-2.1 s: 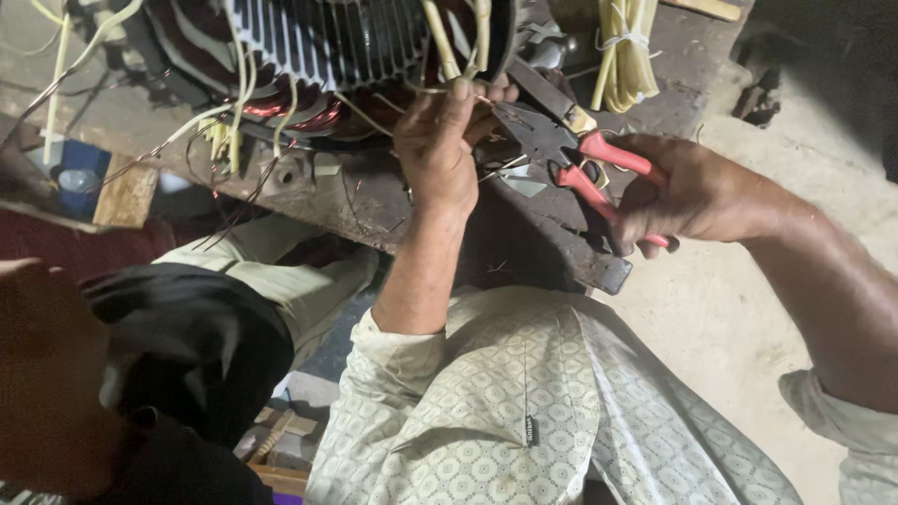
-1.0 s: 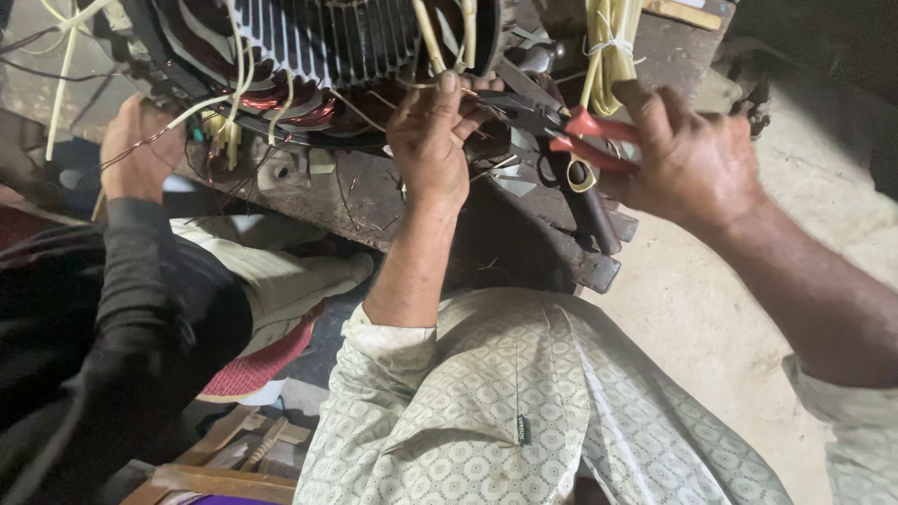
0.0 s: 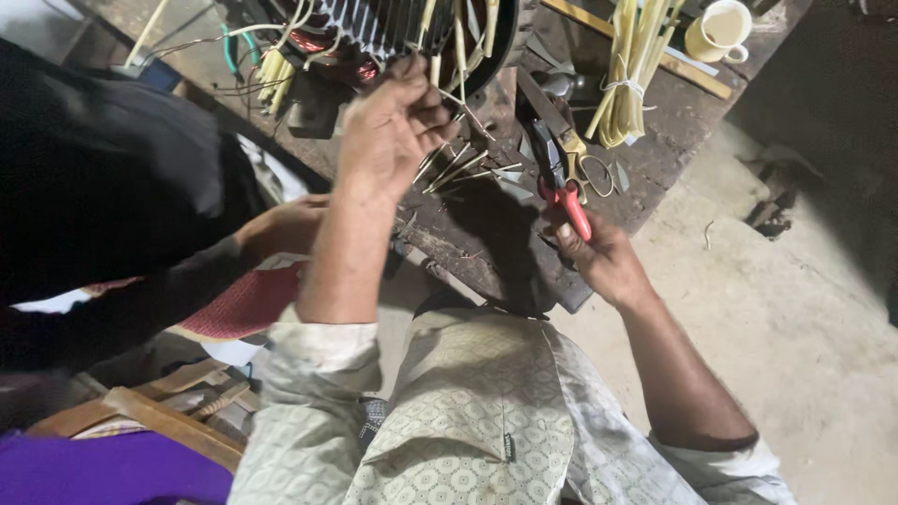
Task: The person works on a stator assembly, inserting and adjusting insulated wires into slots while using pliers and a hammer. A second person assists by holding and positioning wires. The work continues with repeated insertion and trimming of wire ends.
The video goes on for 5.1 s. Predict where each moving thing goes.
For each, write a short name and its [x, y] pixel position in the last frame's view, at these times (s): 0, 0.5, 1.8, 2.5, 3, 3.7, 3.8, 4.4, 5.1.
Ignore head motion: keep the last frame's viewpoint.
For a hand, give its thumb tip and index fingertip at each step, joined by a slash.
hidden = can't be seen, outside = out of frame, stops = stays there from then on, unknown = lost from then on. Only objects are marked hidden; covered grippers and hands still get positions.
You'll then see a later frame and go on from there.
red-handled pliers: [558, 182] [427, 141] [379, 86] [521, 196] [528, 166] [489, 156] [480, 156] [474, 154] [495, 176]
left hand: [416, 81]/[423, 66] [348, 13]/[345, 6] [339, 22]/[338, 22] [470, 197]/[463, 191] [450, 152]/[451, 144] [440, 154]/[441, 148] [441, 155]/[444, 152] [440, 156]/[442, 154] [426, 161]/[424, 157]
right hand: [559, 233]/[552, 216] [444, 187]/[430, 180] [384, 125]/[378, 149] [528, 234]/[527, 219] [554, 205]/[554, 195] [514, 192]/[518, 167] [506, 190]/[511, 168] [501, 188]/[508, 167] [513, 203]/[536, 202]

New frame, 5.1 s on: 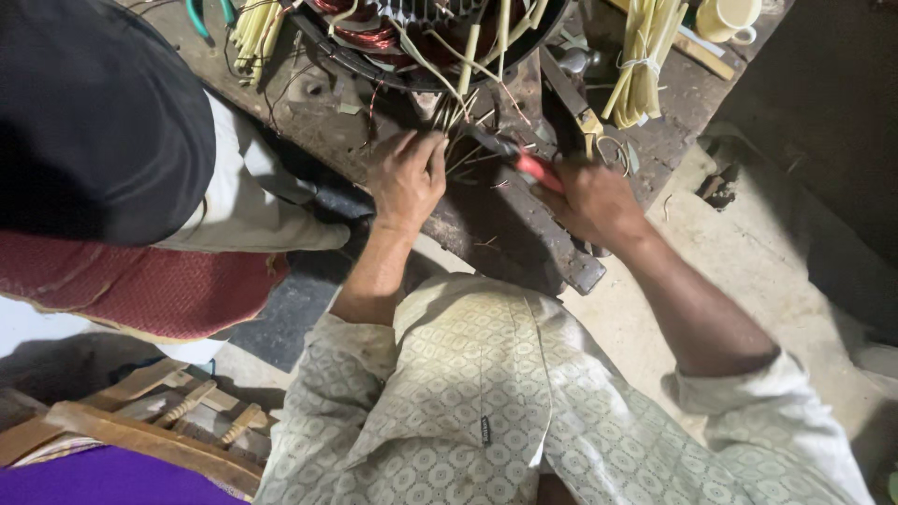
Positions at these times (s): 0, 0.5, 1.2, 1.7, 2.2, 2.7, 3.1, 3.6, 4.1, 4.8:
red-handled pliers: [519, 159] [608, 144] [553, 107] [541, 109] [540, 108] [561, 158] [535, 179] [574, 203] stops
left hand: [445, 142]/[443, 138] [518, 157]/[520, 144] [513, 122]/[517, 122] [505, 120]/[512, 123] [499, 116]/[509, 126] [502, 147]/[494, 147] [471, 161]/[459, 156] [453, 110]/[443, 93] [500, 128]/[479, 46] [434, 156]/[431, 144]
right hand: [536, 187]/[557, 185] [616, 185]/[618, 170] [591, 136]/[573, 109] [578, 133]/[578, 124] [565, 139]/[567, 122] [580, 175]/[595, 171] [553, 205]/[560, 175] [509, 108]/[511, 112] [547, 75]/[533, 48] [533, 170]/[539, 158]

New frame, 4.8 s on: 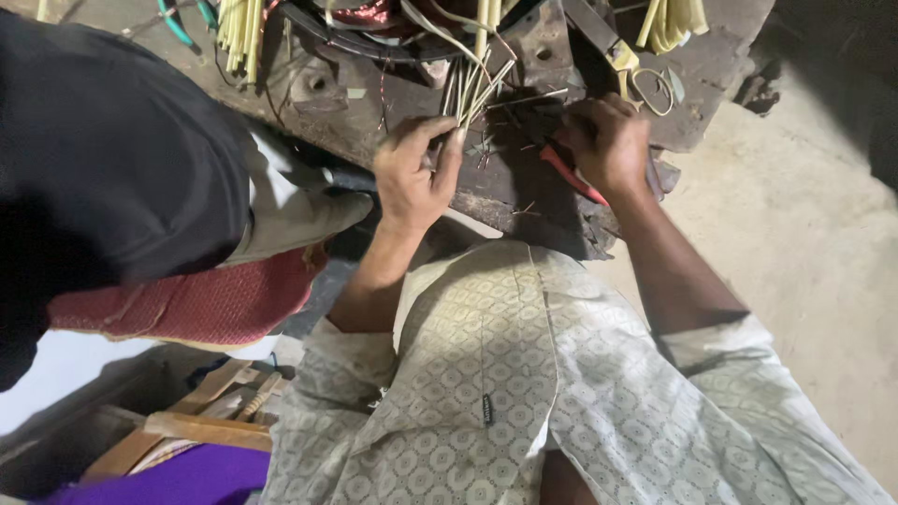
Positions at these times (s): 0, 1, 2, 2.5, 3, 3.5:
left hand: [459, 133]/[453, 119] [463, 143]/[456, 112] [492, 40]/[505, 49] [495, 44]/[504, 49] [500, 47]/[504, 53] [486, 23]/[502, 42]
right hand: [565, 123]/[571, 109] [525, 135]/[525, 113] [527, 96]/[540, 87] [530, 91]/[537, 84] [528, 84]/[531, 86] [528, 73]/[535, 60]

